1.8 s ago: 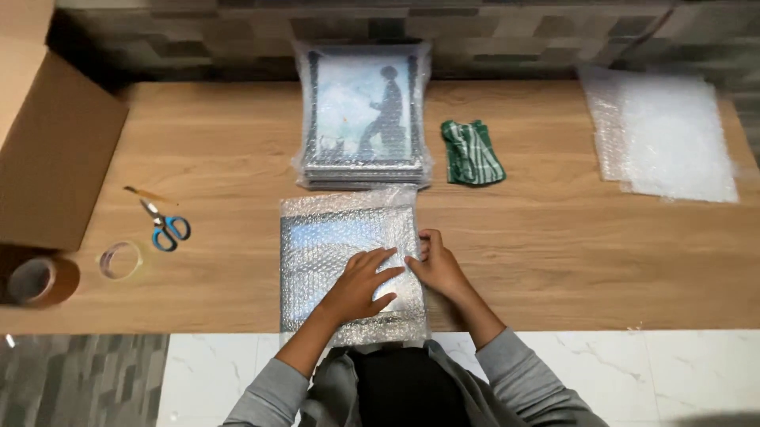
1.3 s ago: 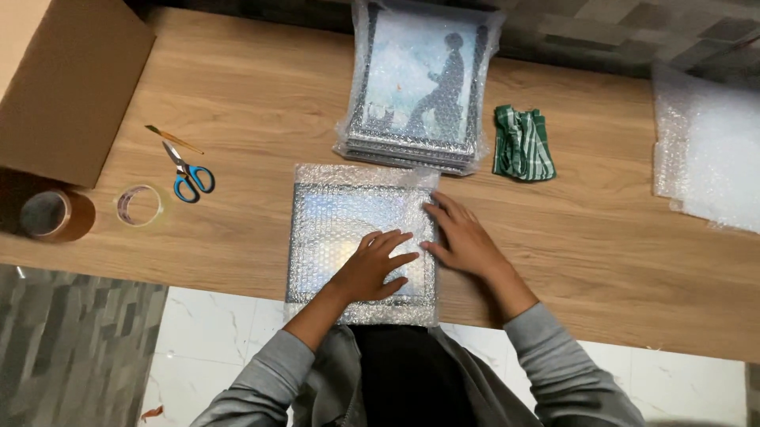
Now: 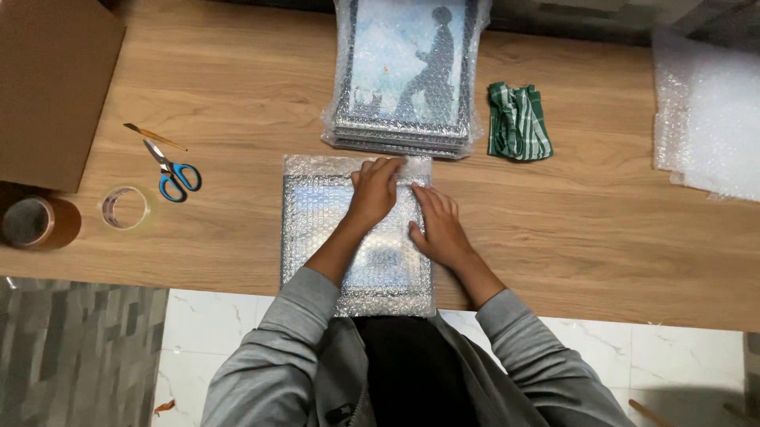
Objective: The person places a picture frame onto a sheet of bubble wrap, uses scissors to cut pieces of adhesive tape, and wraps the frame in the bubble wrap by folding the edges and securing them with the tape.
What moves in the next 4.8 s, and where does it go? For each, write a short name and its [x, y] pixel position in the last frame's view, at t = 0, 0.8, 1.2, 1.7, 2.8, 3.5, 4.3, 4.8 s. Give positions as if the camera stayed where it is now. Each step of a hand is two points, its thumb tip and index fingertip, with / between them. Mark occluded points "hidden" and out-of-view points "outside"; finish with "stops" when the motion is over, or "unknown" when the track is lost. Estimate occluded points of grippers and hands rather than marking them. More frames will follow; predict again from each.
left hand: [394, 182]/[404, 163] [396, 177]/[396, 177] [393, 176]/[394, 171] [396, 173]/[392, 166] [278, 214]/[261, 196] [410, 281]/[406, 234] [414, 261]/[401, 188] [246, 257]/[242, 274]
right hand: [412, 227]/[413, 187] [412, 227]/[413, 188] [412, 226]/[412, 188] [412, 227]/[412, 189] [406, 236]/[403, 201] [416, 254]/[413, 203] [414, 256]/[406, 218] [311, 269]/[307, 262]

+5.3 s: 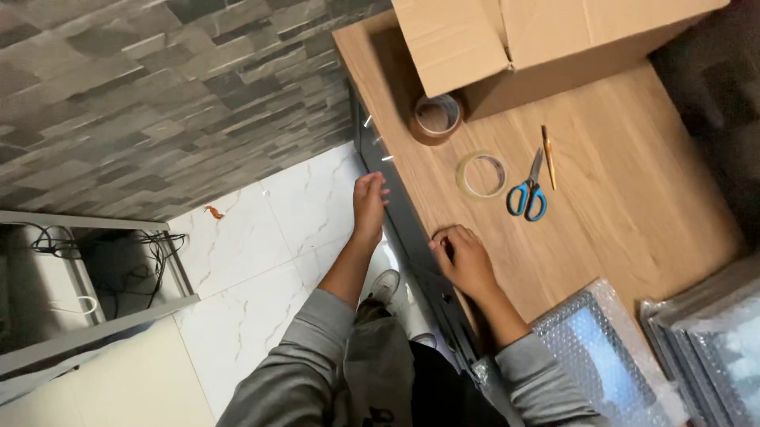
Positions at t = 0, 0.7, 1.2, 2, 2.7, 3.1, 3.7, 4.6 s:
bubble-wrapped picture frame: [582, 368] [582, 368] [582, 368] [565, 379] [563, 377] [564, 375] [557, 367] [555, 366]
small piece of clear tape: [387, 158] [413, 183] [577, 320] hidden hidden outside outside outside
left hand: [380, 176]/[378, 176] [414, 175]/[415, 177] [569, 311]/[569, 310] outside outside outside outside outside
right hand: [434, 245]/[434, 240] [440, 230]/[445, 223] [582, 325]/[585, 318] outside outside outside outside outside

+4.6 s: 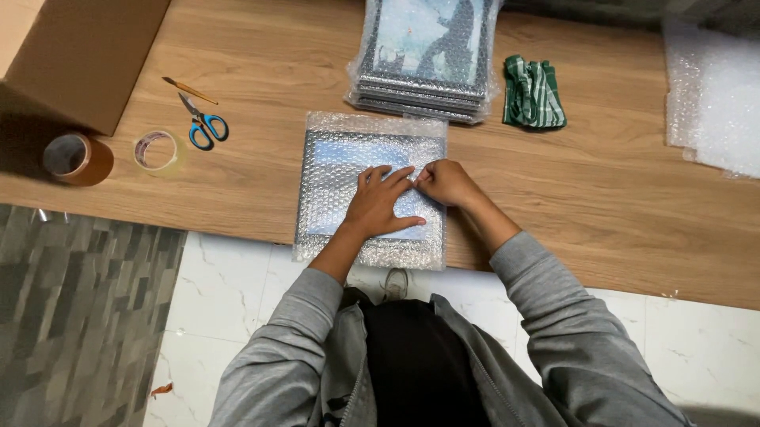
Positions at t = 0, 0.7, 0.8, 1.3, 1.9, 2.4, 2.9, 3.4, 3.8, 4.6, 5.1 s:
bubble-wrapped picture frame: [370, 191] [372, 190] [372, 191] [372, 191] [371, 189] [374, 194] [378, 199] [376, 199] [377, 202] [377, 210] [376, 211]
left hand: [424, 222]/[410, 190] [423, 222]/[406, 194] [423, 222]/[406, 193] [423, 222]/[408, 191] [425, 221]/[411, 187] [378, 164]/[378, 146] [371, 144]/[369, 129] [356, 127]/[361, 114] [355, 129]/[358, 115] [350, 133]/[355, 125] [354, 135]/[356, 134]
right hand: [417, 185]/[418, 184] [419, 186]/[424, 183] [419, 186]/[425, 180] [423, 184]/[425, 177] [419, 190]/[424, 181] [416, 152]/[413, 139] [397, 132]/[395, 133] [394, 121]/[386, 115] [391, 116]/[383, 115] [389, 124]/[386, 126] [388, 129]/[384, 129]

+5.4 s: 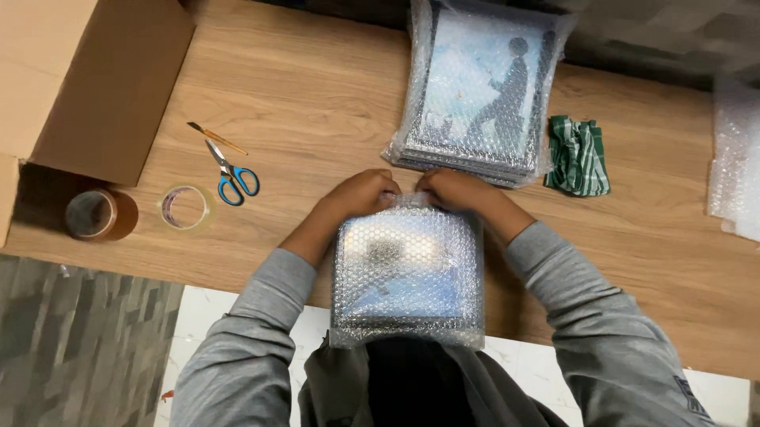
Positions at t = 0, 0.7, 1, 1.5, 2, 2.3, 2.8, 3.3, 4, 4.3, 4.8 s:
left hand: [391, 203]/[399, 198] [396, 227]/[400, 212] [393, 229]/[401, 214] [392, 228]/[402, 215] [391, 228]/[401, 214] [390, 228]/[403, 213] [430, 219]/[425, 199] [437, 195]/[432, 195] [442, 212]/[438, 201] [396, 209]/[401, 199] [354, 207]/[368, 193]
right hand: [429, 203]/[425, 197] [447, 223]/[428, 209] [425, 239]/[421, 211] [461, 224]/[451, 201] [468, 212]/[463, 198] [469, 216]/[471, 205] [457, 221]/[454, 210] [464, 207]/[455, 209] [462, 202]/[460, 202] [462, 207]/[461, 204] [461, 214]/[458, 207]

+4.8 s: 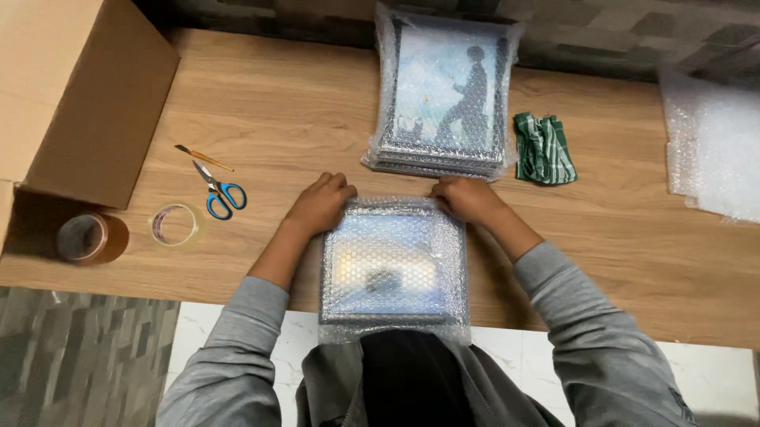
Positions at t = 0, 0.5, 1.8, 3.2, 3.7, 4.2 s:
bubble-wrapped picture frame: [394, 268] [393, 272] [395, 271] [391, 235] stops
left hand: [339, 210]/[351, 195] [337, 210]/[346, 207] [389, 243]/[385, 210] [265, 283]/[253, 269] [110, 331]/[116, 326] [83, 300]/[95, 297]
right hand: [439, 206]/[437, 200] [440, 211]/[431, 207] [415, 234]/[411, 213] [299, 303]/[289, 291] [129, 321]/[130, 311] [138, 322]/[139, 309]

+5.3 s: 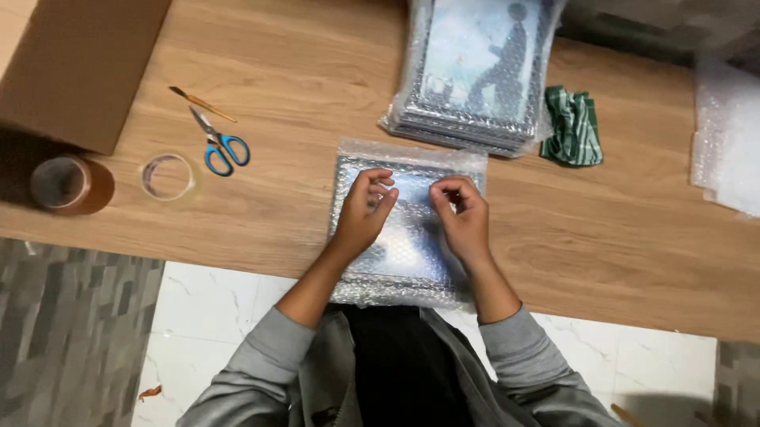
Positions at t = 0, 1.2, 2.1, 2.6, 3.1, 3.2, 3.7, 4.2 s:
small piece of clear tape: [391, 187] [413, 139] [419, 155] [420, 163] [422, 167] [420, 166] stops
left hand: [395, 192]/[388, 173] [402, 158]/[406, 144] [404, 171]/[410, 163] [404, 177]/[408, 170] [400, 181]/[411, 174] stops
right hand: [433, 190]/[434, 187] [443, 157]/[424, 142] [449, 160]/[424, 136] [442, 175]/[429, 143] [433, 167]/[432, 165] [429, 167]/[428, 167] [422, 169]/[423, 168] [422, 170]/[422, 167]

